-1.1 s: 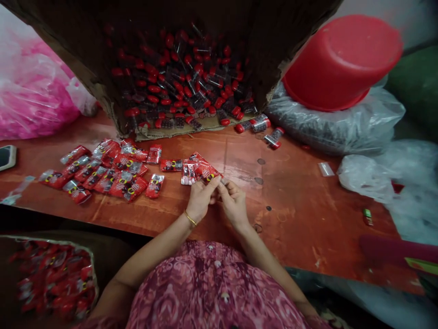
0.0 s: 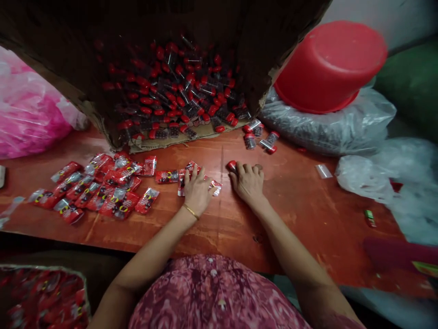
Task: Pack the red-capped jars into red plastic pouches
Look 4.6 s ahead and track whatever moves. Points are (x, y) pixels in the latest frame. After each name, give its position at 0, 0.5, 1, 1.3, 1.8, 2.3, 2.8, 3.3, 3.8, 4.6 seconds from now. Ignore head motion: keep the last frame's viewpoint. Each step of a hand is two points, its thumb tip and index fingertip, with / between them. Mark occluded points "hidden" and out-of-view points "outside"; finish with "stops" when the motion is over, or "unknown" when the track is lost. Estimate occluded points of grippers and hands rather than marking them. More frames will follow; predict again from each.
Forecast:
red-capped clear jar: (235, 168) (240, 189) (240, 189) (238, 187) (241, 207) (237, 212) (225, 202) (220, 194) (214, 194) (214, 194)
red printed plastic pouch: (211, 186) (217, 186) (213, 194) (207, 190) (220, 198) (219, 201) (212, 189) (210, 186) (209, 188) (212, 191)
left hand: (217, 187)/(218, 184) (216, 188)/(220, 183) (216, 193)/(212, 193) (209, 187)/(205, 189) (216, 189)/(213, 197) (216, 193)/(215, 198) (224, 195)/(221, 196) (219, 189)/(217, 189) (220, 189)/(221, 189) (224, 195)/(225, 197)
right hand: (230, 172)/(236, 163) (221, 187)/(219, 191) (223, 195)/(217, 204) (234, 191)/(239, 182) (237, 215)/(239, 200) (233, 219)/(234, 203) (221, 208)/(223, 194) (226, 200)/(223, 200) (224, 201)/(219, 207) (218, 205)/(218, 205)

